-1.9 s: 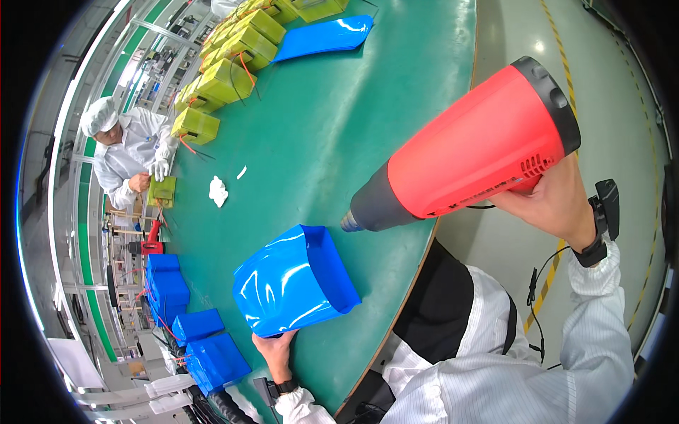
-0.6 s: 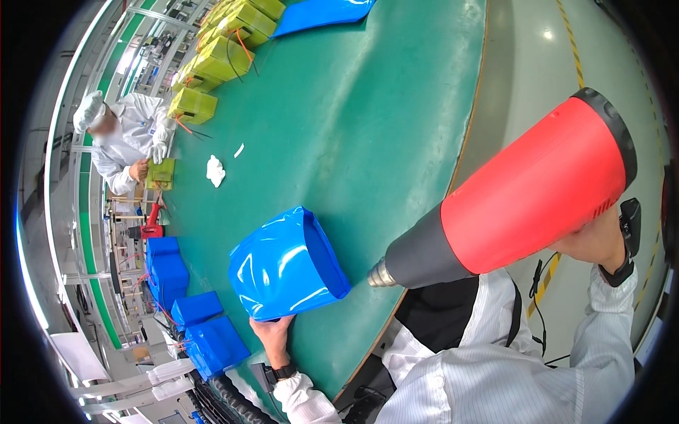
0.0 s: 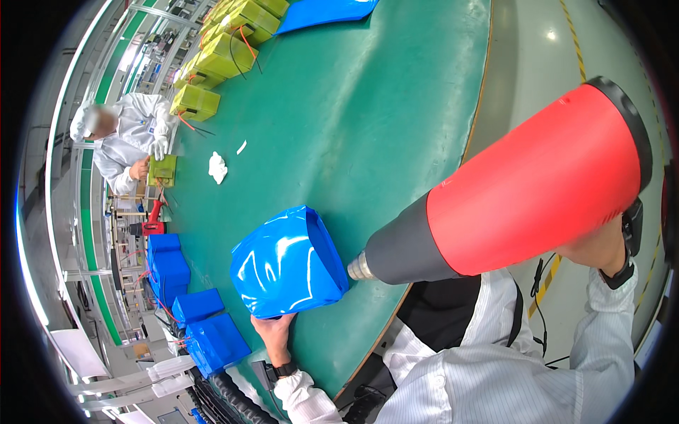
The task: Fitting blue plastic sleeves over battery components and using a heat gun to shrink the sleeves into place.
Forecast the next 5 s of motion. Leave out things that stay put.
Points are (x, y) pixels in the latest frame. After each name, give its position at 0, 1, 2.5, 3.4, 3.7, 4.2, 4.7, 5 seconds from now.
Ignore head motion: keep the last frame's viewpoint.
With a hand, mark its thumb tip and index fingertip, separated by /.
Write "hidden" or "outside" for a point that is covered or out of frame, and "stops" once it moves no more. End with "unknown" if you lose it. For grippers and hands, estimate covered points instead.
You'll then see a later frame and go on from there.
red heat gun: (515, 195) (471, 110) (531, 186) (560, 169) (562, 187) (552, 217) (552, 244) (555, 240)
blue-sleeved battery pack: (286, 264) (288, 264) (309, 270) (322, 225) stops
left hand: (295, 305)/(274, 294) (296, 305)/(273, 293) (327, 328)/(321, 322) (362, 310)/(355, 288) (316, 308)/(312, 297) (285, 284)/(288, 273) (277, 262)/(262, 236) (272, 273)/(266, 239)
right hand: (532, 234)/(538, 203) (494, 150)/(500, 98) (551, 230)/(561, 196) (574, 213)/(586, 185) (575, 227)/(586, 205) (568, 253)/(576, 236) (561, 280)/(575, 254) (570, 272)/(580, 256)

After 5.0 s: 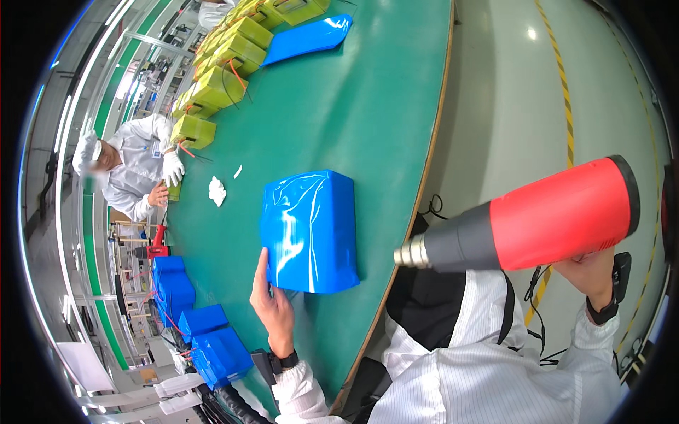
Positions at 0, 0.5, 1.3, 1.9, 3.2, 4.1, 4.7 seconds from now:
red heat gun: (528, 224) (561, 188) (554, 188) (494, 159) (504, 230) (516, 240) (494, 192)
blue-sleeved battery pack: (310, 232) (347, 223) (329, 249) (308, 266) stops
left hand: (270, 281)/(263, 249) (342, 301)/(334, 268) (298, 210)/(303, 208) (327, 309)/(329, 285) (333, 332)/(328, 321) (395, 318)/(397, 306) (395, 317)/(397, 307)
right hand: (549, 253)/(556, 235) (575, 224)/(587, 201) (566, 230)/(579, 202) (513, 201)/(527, 162) (525, 265)/(537, 231) (540, 274)/(547, 239) (517, 237)/(523, 213)

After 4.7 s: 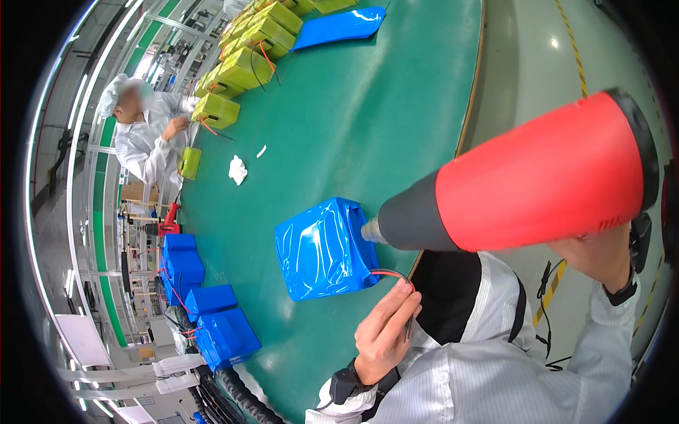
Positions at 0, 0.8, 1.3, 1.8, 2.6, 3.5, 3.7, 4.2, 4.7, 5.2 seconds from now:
red heat gun: (520, 185) (478, 86) (511, 96) (526, 122) (465, 181) (488, 220) (494, 220) (493, 218) (475, 181) (464, 189)
blue-sleeved battery pack: (326, 249) (326, 249) (329, 250) (322, 297) (325, 303) (322, 305) (325, 302) (328, 302) (327, 303) (289, 318)
left hand: (413, 305)/(418, 294) (364, 311)/(371, 299) (297, 233)/(298, 221) (286, 323)/(282, 314) (343, 346)/(300, 337) (292, 297)/(273, 276) (318, 286)/(284, 257) (327, 277)/(288, 247) (324, 272)/(288, 249) (271, 298)/(246, 272)
right hand: (539, 230)/(546, 206) (517, 141)/(523, 86) (550, 147)/(557, 96) (562, 168)/(564, 141) (503, 203)/(502, 164) (516, 251)/(515, 224) (518, 253)/(519, 227) (521, 247)/(521, 220) (509, 210)/(511, 175) (501, 222)/(501, 184)

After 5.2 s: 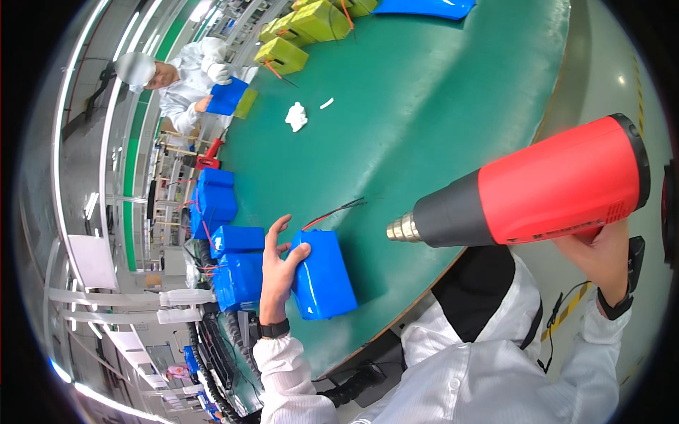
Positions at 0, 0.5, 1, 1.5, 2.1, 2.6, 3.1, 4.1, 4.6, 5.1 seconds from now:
red heat gun: (530, 191) (467, 208) (423, 218) (418, 196) (439, 236) (429, 257) (441, 263) (515, 191) (505, 237) (459, 265)
blue-sleeved battery pack: (320, 273) (290, 285) (299, 284) (299, 286) (297, 287) (294, 286) (295, 285) (298, 283) stops
left hand: (309, 249)/(287, 218) (252, 267)/(264, 240) (257, 268)/(263, 244) (261, 270)/(268, 256) (261, 270)/(261, 260) (254, 276)/(257, 262) (280, 273)/(253, 257) (291, 275)/(249, 241) (262, 265)/(249, 248) (258, 281)/(254, 265)
right hand: (553, 233)/(563, 197) (499, 243)/(510, 208) (453, 247)/(458, 216) (445, 232)/(450, 200) (461, 274)/(465, 245) (448, 293)/(448, 263) (468, 303)/(474, 257) (541, 229)/(556, 198) (529, 269)/(537, 229) (482, 298)/(485, 261)

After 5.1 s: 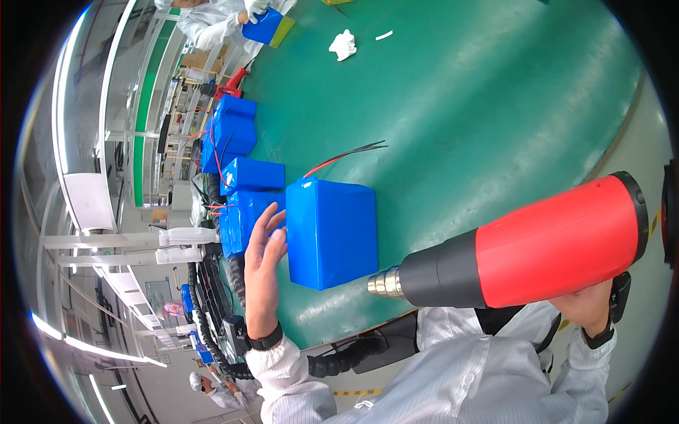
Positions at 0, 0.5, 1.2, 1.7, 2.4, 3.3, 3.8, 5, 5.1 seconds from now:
red heat gun: (522, 250) (525, 246) (526, 196) (540, 215) (541, 206) (551, 198) (536, 202) (514, 199) (513, 197)
blue-sleeved battery pack: (330, 233) (331, 231) (317, 233) (329, 233) (331, 238) (332, 235) (306, 231) (318, 232) (316, 234)
left hand: (275, 228)/(272, 207) (328, 249)/(283, 193) (290, 236)/(272, 197) (321, 246)/(277, 182) (287, 148)/(294, 131) (334, 223)/(298, 196) (282, 205)/(273, 193) (277, 189)/(291, 189) (275, 191)/(290, 190)
right hand: (536, 293)/(552, 253) (539, 286)/(556, 250) (545, 246)/(557, 218) (562, 264)/(577, 231) (555, 249)/(565, 228) (566, 239)/(574, 221) (554, 245)/(564, 222) (527, 243)/(541, 219) (525, 245)/(540, 219)

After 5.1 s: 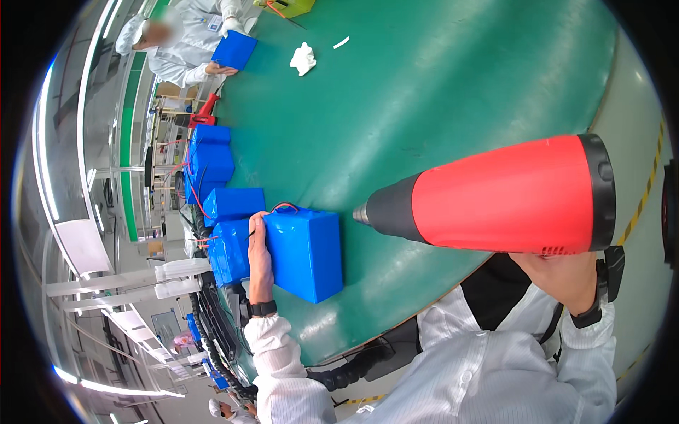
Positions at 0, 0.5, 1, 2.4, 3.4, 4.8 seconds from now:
red heat gun: (490, 197) (492, 236) (479, 283) (479, 277) (559, 189) (474, 274)
blue-sleeved battery pack: (302, 254) (303, 253) (305, 253) (304, 250) (303, 279) (297, 302)
left hand: (256, 218)/(271, 215) (258, 217)/(272, 213) (260, 220)/(271, 216) (260, 224)/(266, 216) (317, 287)/(274, 277) (289, 327)/(249, 309)
right hand: (509, 246)/(522, 217) (514, 278)/(522, 249) (505, 307)/(510, 277) (519, 304)/(527, 272) (572, 235)/(586, 210) (522, 298)/(523, 253)

